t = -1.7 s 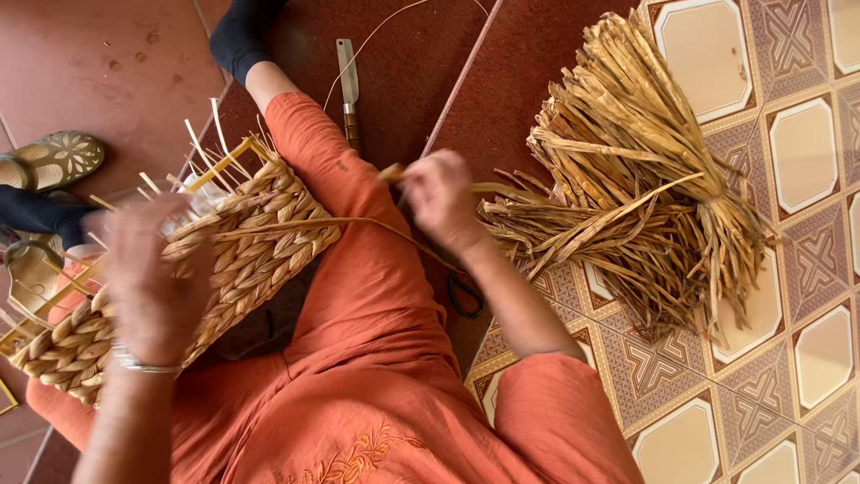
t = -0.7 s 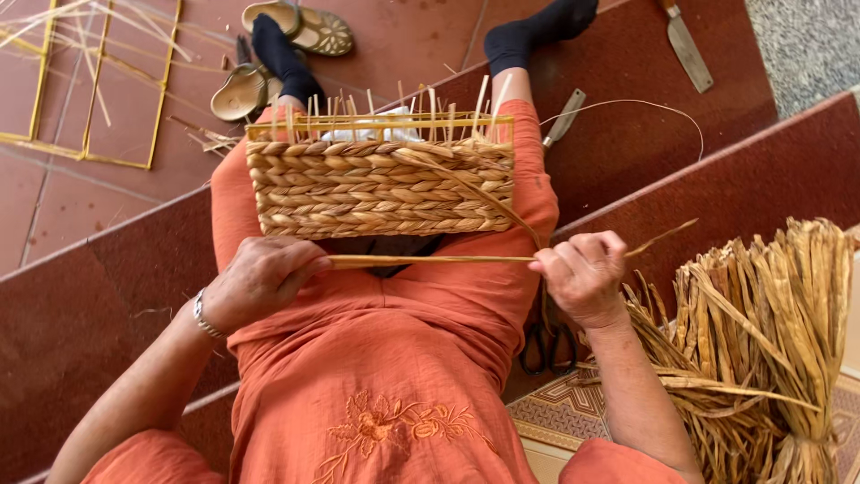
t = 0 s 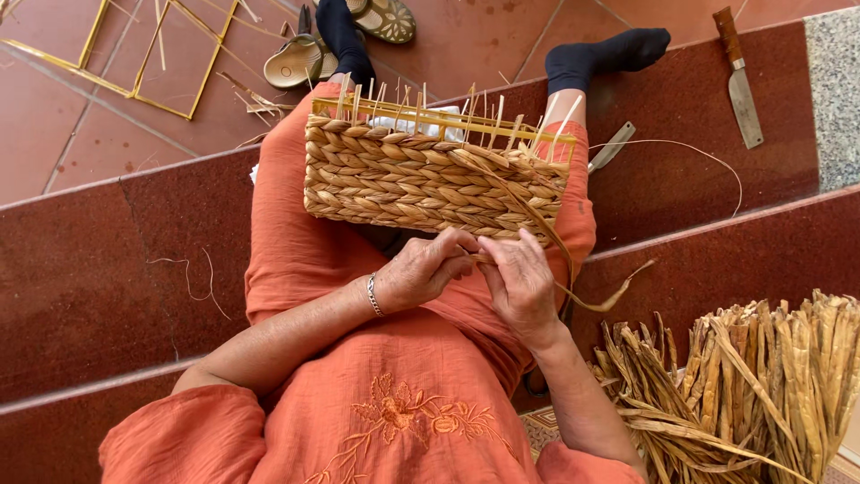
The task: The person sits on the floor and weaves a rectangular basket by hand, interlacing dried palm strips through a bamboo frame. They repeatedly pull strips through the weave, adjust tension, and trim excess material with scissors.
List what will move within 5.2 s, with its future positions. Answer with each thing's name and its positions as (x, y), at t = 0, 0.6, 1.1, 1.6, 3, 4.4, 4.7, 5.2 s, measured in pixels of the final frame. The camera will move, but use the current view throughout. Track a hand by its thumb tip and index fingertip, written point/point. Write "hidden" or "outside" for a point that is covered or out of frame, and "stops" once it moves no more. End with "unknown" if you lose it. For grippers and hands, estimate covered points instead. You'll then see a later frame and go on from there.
rectangular woven basket: (437, 172) (430, 178) stops
dried palm strip: (554, 282) (571, 226) (567, 201) (566, 199) (562, 206) (569, 204) (562, 202) (555, 177)
left hand: (467, 265)/(469, 248) (444, 179)/(454, 156) (445, 188)/(462, 168) (451, 170)/(464, 160) (484, 160)/(483, 145) (483, 151)/(485, 120) (474, 158)/(473, 155) (470, 184)/(505, 157)
right hand: (484, 262)/(483, 241) (542, 189)/(554, 183) (486, 155)/(494, 154) (480, 155)/(487, 147) (508, 148)/(506, 143) (556, 195)/(580, 192) (523, 206)/(531, 197) (530, 161)/(535, 152)

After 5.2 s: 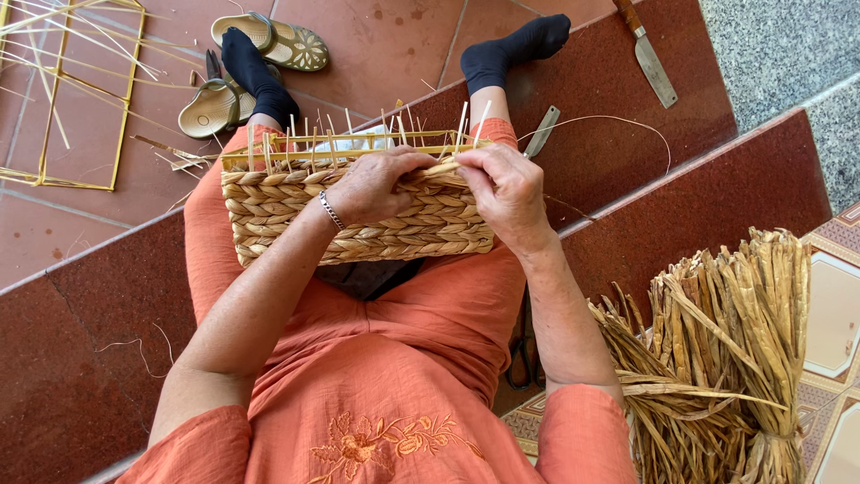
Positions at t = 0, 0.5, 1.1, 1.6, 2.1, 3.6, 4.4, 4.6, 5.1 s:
rectangular woven basket: (357, 202) (358, 202) (358, 205) (357, 202) (360, 202) (357, 201) (354, 208) (346, 214) (358, 221)
left hand: (407, 196)/(434, 164) (425, 176)/(428, 174) (418, 180)/(426, 176) (421, 149)/(419, 139) (428, 153)/(418, 150) (464, 192)/(441, 176) (440, 153)/(433, 148) (427, 178)/(428, 162) (405, 177)/(404, 146)
right hand: (455, 165)/(457, 157) (470, 160)/(471, 151) (435, 166)/(453, 166) (443, 176)/(468, 178) (484, 172)/(501, 182) (489, 145)/(496, 149) (486, 176)/(505, 184) (522, 202)/(535, 202) (609, 308)/(615, 307)

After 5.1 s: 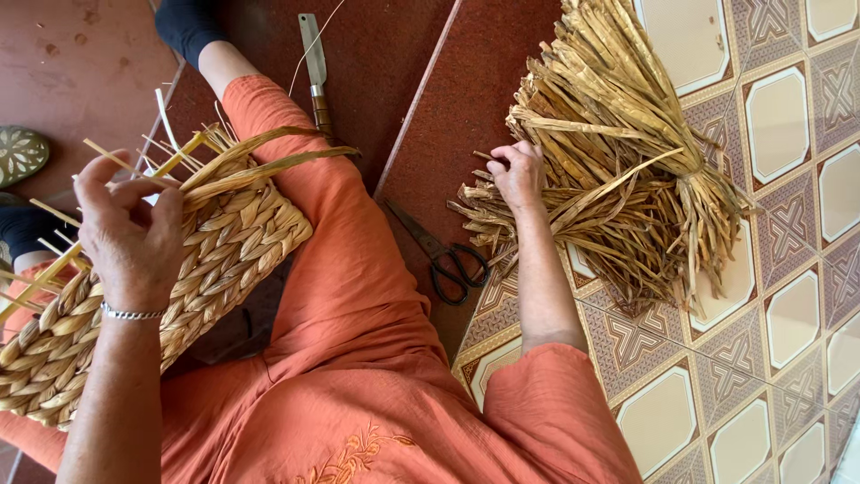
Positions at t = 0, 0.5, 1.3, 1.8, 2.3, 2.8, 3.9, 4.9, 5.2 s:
rectangular woven basket: (155, 276) (113, 293) (140, 271) (148, 265) stops
dried palm strip: hidden (446, 170) (325, 158) (338, 99) (329, 97) (326, 93) (328, 87) (290, 90) (286, 104)
left hand: (167, 195)/(124, 169) (298, 220)/(285, 189) (194, 239)/(184, 248) (198, 178)/(178, 162) (203, 189)/(196, 187) (208, 193)/(203, 187) (195, 124)/(198, 115) (208, 153)/(196, 148) (205, 152)/(190, 151)
right hand: (485, 155)/(488, 150) (359, 166)/(360, 165) (439, 93)/(448, 85) (245, 152)/(245, 145) (213, 155)/(227, 141) (200, 150)/(209, 132) (276, 156)/(275, 139) (225, 130)/(244, 116) (227, 137)/(253, 120)

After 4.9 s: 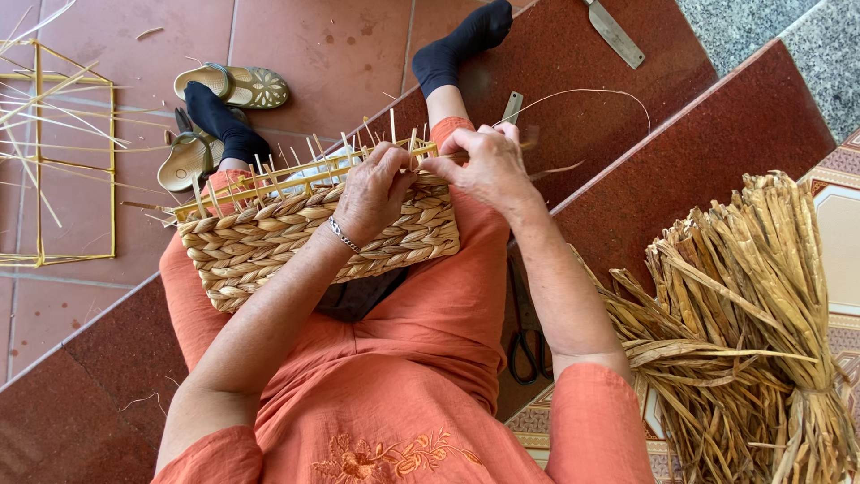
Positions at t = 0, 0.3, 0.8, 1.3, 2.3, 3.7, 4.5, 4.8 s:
rectangular woven basket: (318, 229) (318, 230) (311, 242) (314, 237) (318, 231) (317, 227) (328, 204) (330, 204)
dried palm strip: (497, 161) (486, 168) (460, 197) (466, 197) hidden hidden hidden hidden
dried palm strip: hidden hidden hidden (601, 310) (523, 155) (473, 94) hidden hidden
left hand: (412, 175)/(408, 169) (410, 174)/(402, 169) (388, 172)/(381, 156) (375, 184)/(374, 162) (401, 202)/(407, 193) (429, 160)/(425, 155) (429, 144)/(427, 127) (446, 156)/(427, 144)
right hand: (431, 165)/(450, 161) (427, 169)/(452, 167) (538, 205)/(540, 203) (613, 285)/(615, 285) (426, 174)/(433, 167) (460, 118)/(462, 111) (438, 117)/(444, 110) (433, 117)/(436, 113)

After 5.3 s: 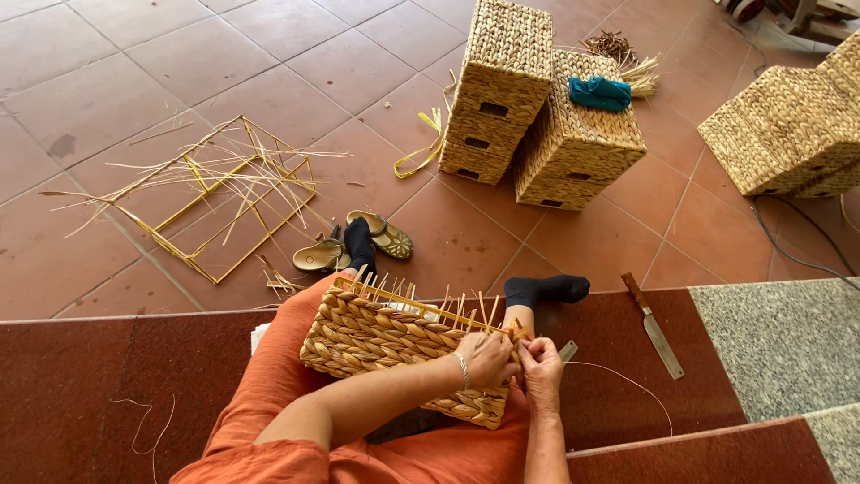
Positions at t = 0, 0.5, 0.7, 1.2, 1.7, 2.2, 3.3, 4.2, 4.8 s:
rectangular woven basket: (408, 352) (417, 358) (412, 355) (419, 358) (410, 362) (392, 368) (404, 371) (396, 368) (393, 366)
black-handled scissors: hidden hidden hidden hidden hidden hidden outside outside (505, 435)
left hand: (520, 369)/(505, 356) (366, 304)/(369, 292) (340, 283)/(324, 260) (352, 293)/(334, 269) (349, 304)/(336, 279) (333, 316)/(323, 295) (469, 389)/(480, 382) (477, 364)/(482, 370) (479, 369)/(484, 371)
right hand: (519, 335)/(528, 339) (530, 354)/(531, 335) (516, 340)/(508, 332) (529, 346)/(525, 340) (609, 391)/(595, 383) (657, 438)/(635, 434) outside outside (488, 454)/(520, 419)

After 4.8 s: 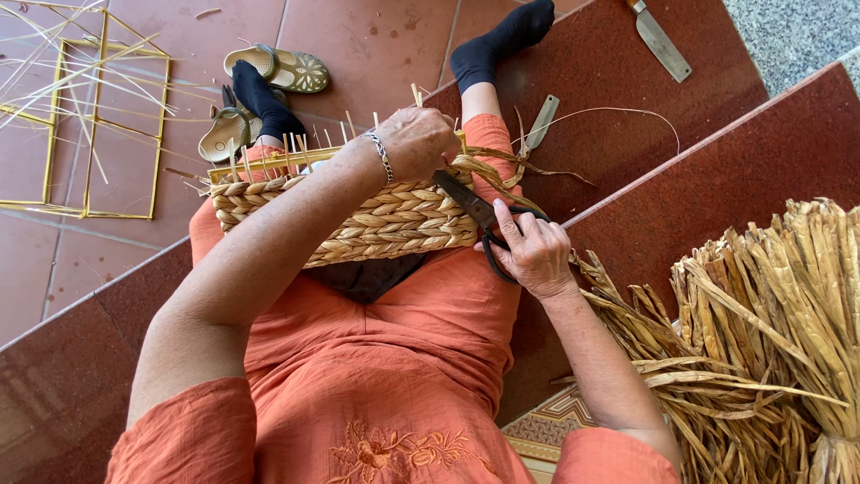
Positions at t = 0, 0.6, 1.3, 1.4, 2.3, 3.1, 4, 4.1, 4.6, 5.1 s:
black-handled scissors: (486, 221) (552, 282) (528, 328) hidden hidden hidden hidden hidden hidden hidden
left hand: (436, 165)/(443, 165) (385, 239)/(384, 246) (463, 161)/(453, 159) (464, 148)/(462, 153) (468, 139)/(468, 143) (482, 118)/(469, 123) (256, 165)/(263, 173) (247, 170)/(254, 176) (264, 161)/(254, 171) (264, 184)/(262, 179)
right hand: (477, 245)/(497, 198) (534, 307)/(567, 276) (543, 324)/(561, 302) (540, 319)/(556, 301) (493, 166)/(488, 164) (467, 121)/(477, 141) (320, 203)/(325, 206) (312, 208)/(318, 211) (309, 206)/(315, 208) (313, 200)/(319, 193)

